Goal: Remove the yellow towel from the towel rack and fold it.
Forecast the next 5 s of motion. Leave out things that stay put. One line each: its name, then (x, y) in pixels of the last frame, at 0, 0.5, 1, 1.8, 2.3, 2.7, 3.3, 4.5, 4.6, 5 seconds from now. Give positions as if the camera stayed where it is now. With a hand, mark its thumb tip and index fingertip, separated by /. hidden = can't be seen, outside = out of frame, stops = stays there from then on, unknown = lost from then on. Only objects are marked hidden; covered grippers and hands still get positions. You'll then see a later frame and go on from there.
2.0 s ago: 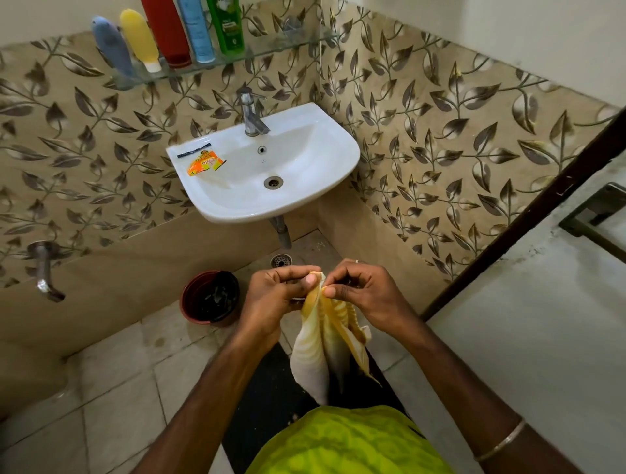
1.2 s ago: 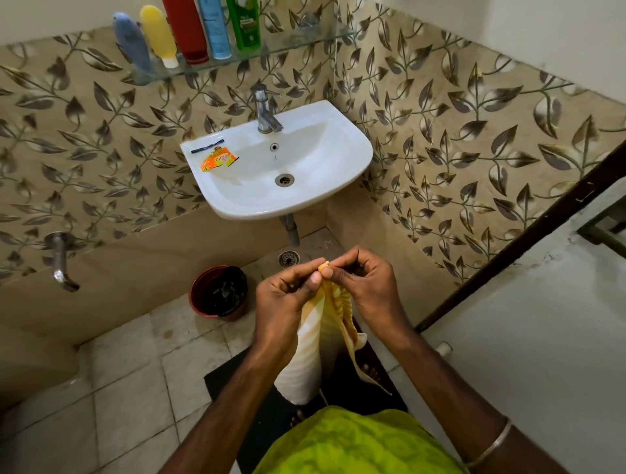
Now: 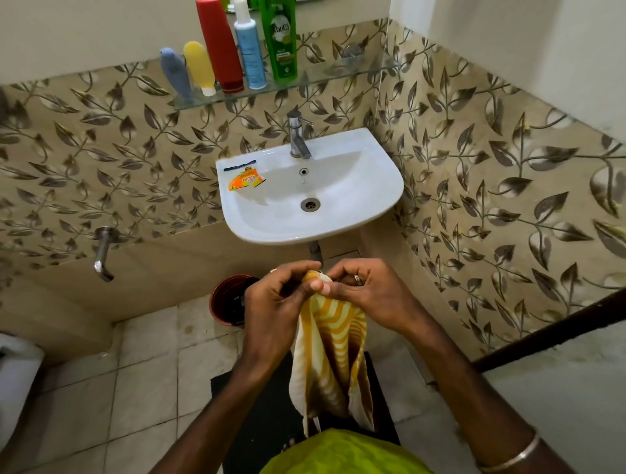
yellow and white striped towel: (330, 352) (360, 330) (366, 338) (360, 340) (361, 350) (345, 353) (329, 347) (350, 350) (350, 350) (363, 357)
left hand: (314, 280)/(314, 263) (341, 267)/(345, 254) (347, 262)/(348, 251) (315, 257)/(328, 256) (365, 302)/(362, 298) (350, 304)/(352, 298) (300, 303)/(313, 277) (342, 306)/(340, 297) (340, 305)/(337, 296) (348, 329)/(358, 276)
right hand: (319, 284)/(319, 281) (356, 290)/(358, 280) (365, 306)/(360, 297) (372, 303)/(366, 298) (373, 312)/(368, 305) (357, 326)/(349, 312) (341, 323)/(342, 313) (365, 324)/(356, 311) (364, 322)/(357, 312) (359, 320)/(356, 314)

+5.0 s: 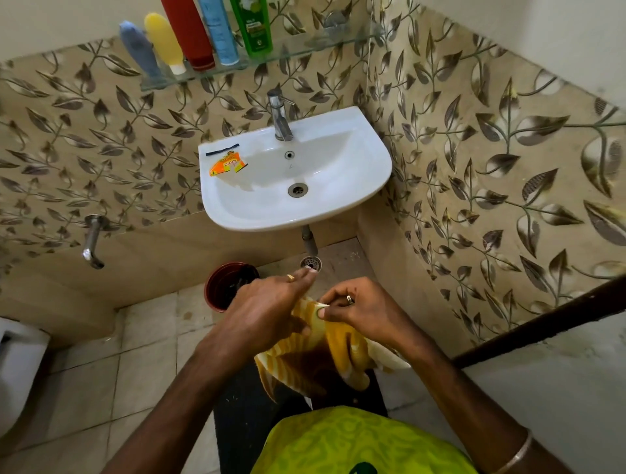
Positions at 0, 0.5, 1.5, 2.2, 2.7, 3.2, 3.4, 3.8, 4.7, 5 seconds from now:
yellow and white striped towel: (321, 350) (325, 352) (320, 362) (320, 363) (313, 357) (322, 359) (324, 357) (318, 356) (322, 364) (318, 361)
left hand: (306, 321)/(320, 264) (312, 307)/(314, 297) (316, 333)/(331, 305) (313, 334)/(304, 323) (318, 343)/(331, 300) (317, 329)/(318, 315) (310, 325)/(314, 311) (298, 319)/(301, 305) (325, 339)/(329, 327) (303, 329)/(307, 316)
right hand: (320, 311)/(317, 305) (331, 326)/(327, 319) (317, 333)/(315, 327) (340, 339)/(337, 326) (320, 331)/(322, 323) (348, 344)/(342, 329) (351, 337)/(348, 327) (343, 340)/(341, 326) (361, 338)/(339, 325) (360, 340)/(343, 325)

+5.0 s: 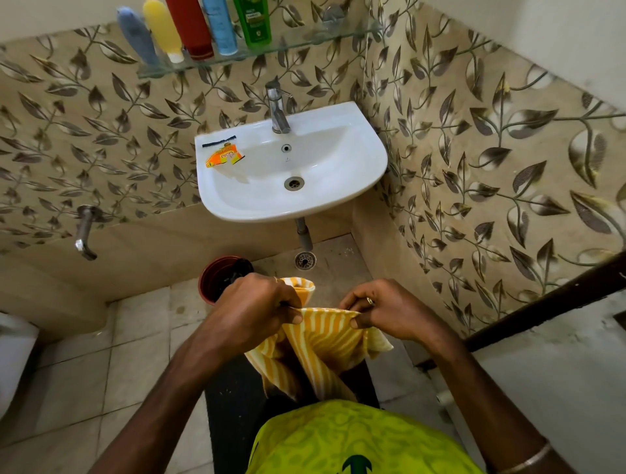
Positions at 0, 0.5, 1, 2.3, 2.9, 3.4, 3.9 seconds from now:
yellow and white striped towel: (315, 344) (317, 349) (321, 338) (295, 314) (306, 313) (315, 304) (325, 308)
left hand: (301, 312)/(305, 301) (331, 329)/(332, 304) (321, 312)/(319, 296) (280, 283)/(279, 274) (291, 232)/(275, 232) (310, 238)/(308, 230) (304, 237)/(306, 228)
right hand: (355, 325)/(339, 310) (345, 326)/(328, 312) (363, 277)/(353, 269) (378, 265)/(376, 260) (357, 285)/(344, 282) (314, 259)/(316, 251) (320, 246)/(322, 244)

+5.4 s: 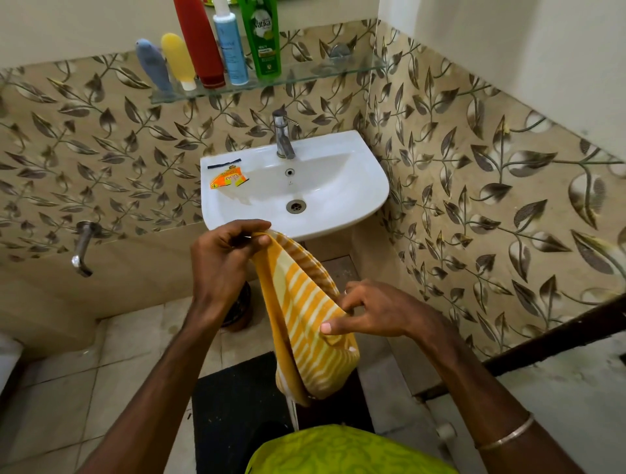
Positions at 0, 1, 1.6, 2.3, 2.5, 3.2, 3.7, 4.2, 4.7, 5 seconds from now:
yellow and white striped towel: (305, 318) (297, 280) (313, 286) (300, 288) (287, 290) (303, 294) (329, 278) (305, 265) (293, 266) (314, 240)
left hand: (263, 239)/(265, 224) (194, 220)/(194, 202) (202, 220)/(204, 204) (191, 198)/(192, 188) (199, 193)/(201, 182) (262, 244)/(255, 228) (325, 239)/(299, 204) (278, 196)/(273, 172) (257, 225)/(248, 180) (293, 230)/(287, 202)
right hand: (323, 328)/(346, 334) (386, 253)/(389, 244) (403, 214)/(398, 193) (387, 258)/(325, 224) (373, 290)/(305, 264) (317, 262)/(311, 211) (314, 222)/(337, 175) (334, 205)/(364, 160) (316, 179)/(307, 170) (351, 141)/(331, 142)

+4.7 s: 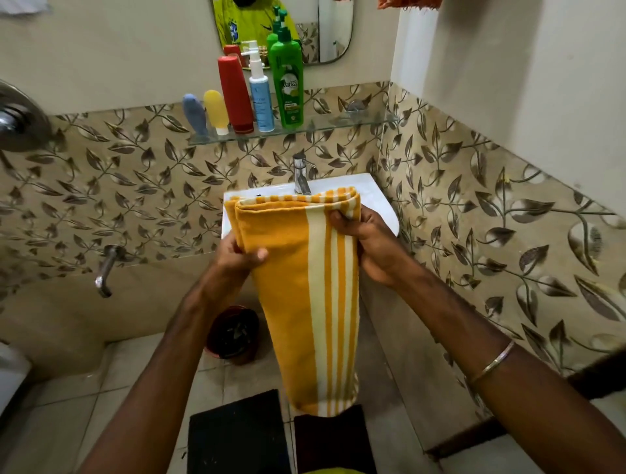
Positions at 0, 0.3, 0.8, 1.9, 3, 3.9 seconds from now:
yellow and white striped towel: (305, 293) (326, 270) (295, 292) (299, 304) (301, 259) (272, 224)
left hand: (277, 253)/(270, 214) (308, 259)/(303, 234) (291, 208)/(279, 200) (284, 240)/(287, 217) (254, 190)/(278, 187) (263, 172)/(253, 168)
right hand: (330, 216)/(323, 207) (363, 185)/(346, 184) (336, 271)/(325, 267) (367, 210)/(343, 255) (345, 295)/(338, 284) (331, 283)/(327, 287)

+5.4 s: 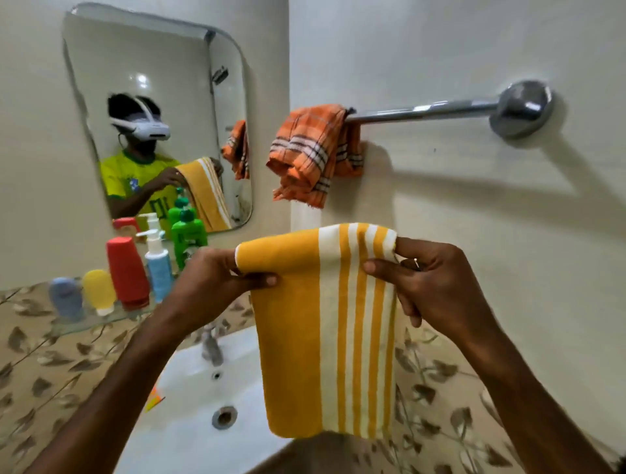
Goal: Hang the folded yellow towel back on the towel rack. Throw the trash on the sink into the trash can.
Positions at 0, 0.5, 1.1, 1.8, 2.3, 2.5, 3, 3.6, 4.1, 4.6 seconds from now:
yellow and white striped towel: (323, 327) (363, 131) (379, 144) (387, 156) (372, 159) (380, 152) (387, 155) (384, 154) hidden hidden
left hand: (271, 281)/(268, 267) (318, 75)/(321, 61) (378, 89)/(383, 94) (366, 127)/(350, 127) (362, 149)/(363, 156) (367, 150)/(366, 154) (365, 150)/(364, 153) (349, 169)/(348, 172) (223, 305)/(224, 305) (94, 436)/(86, 449)
right hand: (371, 267)/(369, 243) (400, 48)/outside (380, 70)/(415, 10) (370, 117)/(389, 134) (374, 119)/(390, 72) (378, 159)/(423, 132) (394, 165)/(413, 158) (404, 184)/(416, 183) (253, 322)/(249, 315) (156, 443)/(153, 434)

